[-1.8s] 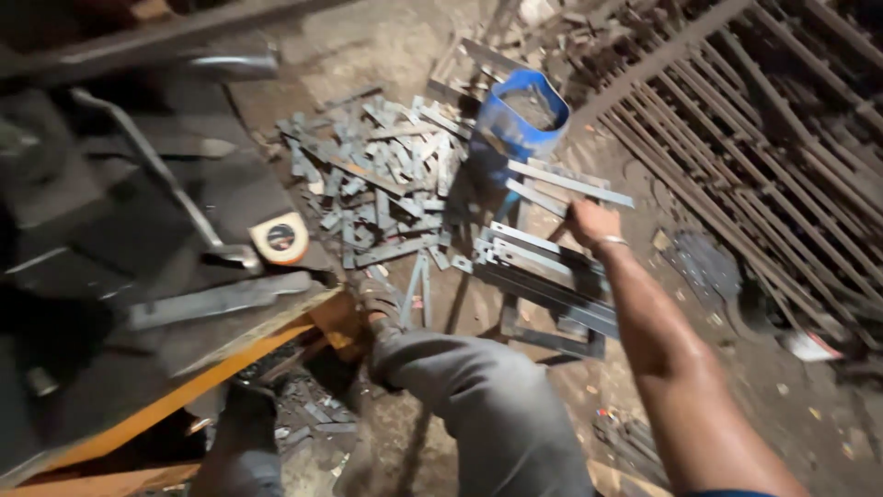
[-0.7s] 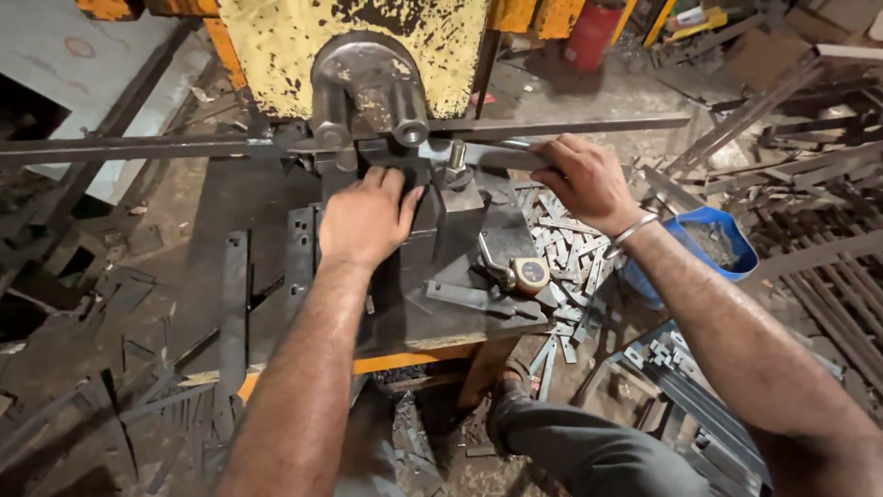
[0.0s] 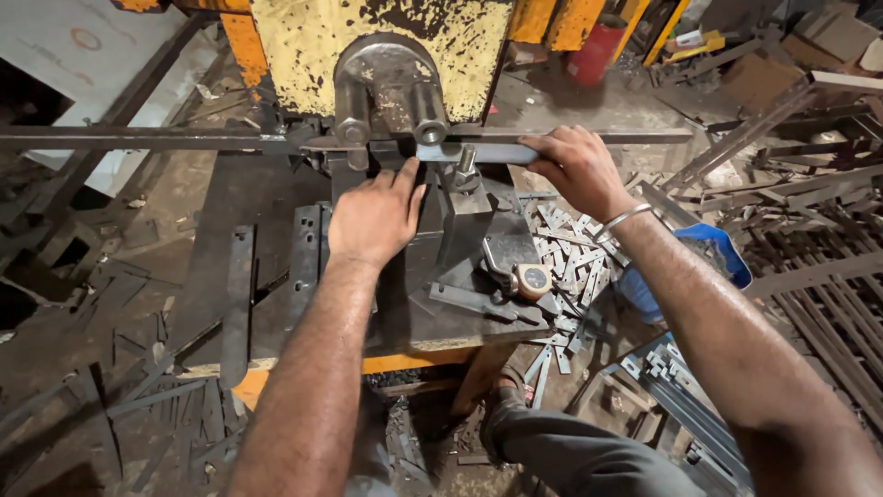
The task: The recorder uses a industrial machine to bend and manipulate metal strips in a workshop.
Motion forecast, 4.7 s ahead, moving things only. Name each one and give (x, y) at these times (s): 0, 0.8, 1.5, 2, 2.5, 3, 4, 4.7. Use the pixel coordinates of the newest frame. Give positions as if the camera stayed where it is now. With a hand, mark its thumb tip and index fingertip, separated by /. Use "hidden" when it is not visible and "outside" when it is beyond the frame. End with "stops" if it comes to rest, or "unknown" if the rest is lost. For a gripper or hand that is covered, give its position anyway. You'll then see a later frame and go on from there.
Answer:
flat grey metal strip: (494, 153) (577, 139) (564, 156) (485, 140) (495, 127) (485, 133) stops
left hand: (423, 190)/(410, 158) (425, 183)/(401, 192) (426, 182)/(402, 191) (422, 183)/(398, 192) (421, 182)/(399, 185) (422, 185)/(400, 181) (418, 182)/(392, 176) (417, 179)/(391, 175)
right hand: (531, 167)/(526, 142) (598, 176)/(612, 159) (594, 183)/(595, 152) (518, 153)/(508, 131) (486, 135)/(485, 123) (472, 139)/(481, 135) (466, 141)/(470, 128) (466, 141)/(484, 134)

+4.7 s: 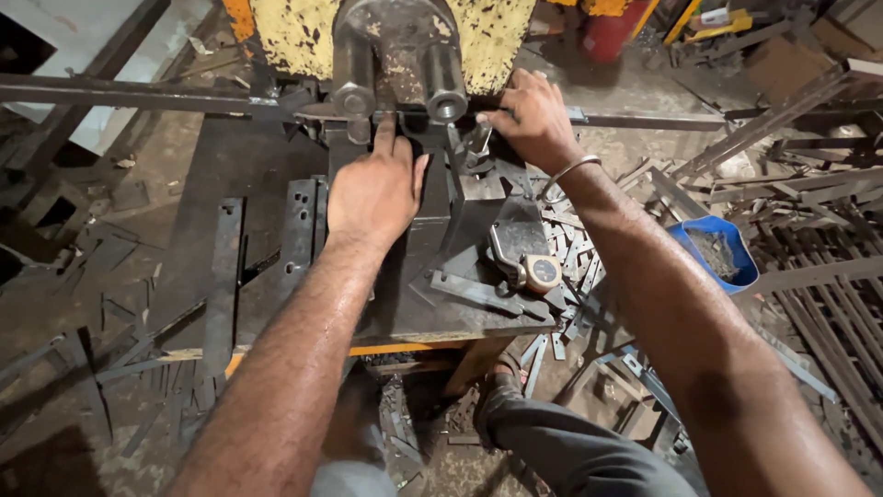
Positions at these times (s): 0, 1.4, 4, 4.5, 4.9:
flat grey metal strip: (792, 363) (792, 363) (753, 322) (753, 326) (795, 344)
left hand: (425, 161)/(397, 155) (430, 167)/(401, 173) unknown
right hand: (480, 121)/(501, 114) (487, 122)/(496, 102) (748, 345)/(766, 321) (764, 354)/(777, 351) (814, 387)/(833, 363)

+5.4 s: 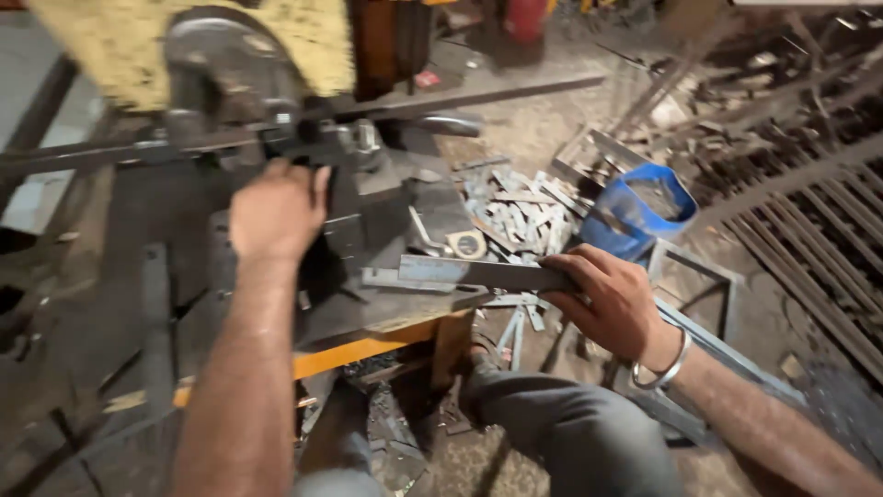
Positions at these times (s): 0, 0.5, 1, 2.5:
flat grey metal strip: (494, 273) (453, 252) (428, 126) (388, 107)
left hand: (326, 173)/(300, 190) (329, 172)/(305, 187) (332, 175)/(309, 166) (333, 168)/(306, 173)
right hand: (546, 296)/(548, 259) (510, 278)/(511, 239) (476, 142)/(476, 122) (390, 119)/(402, 108)

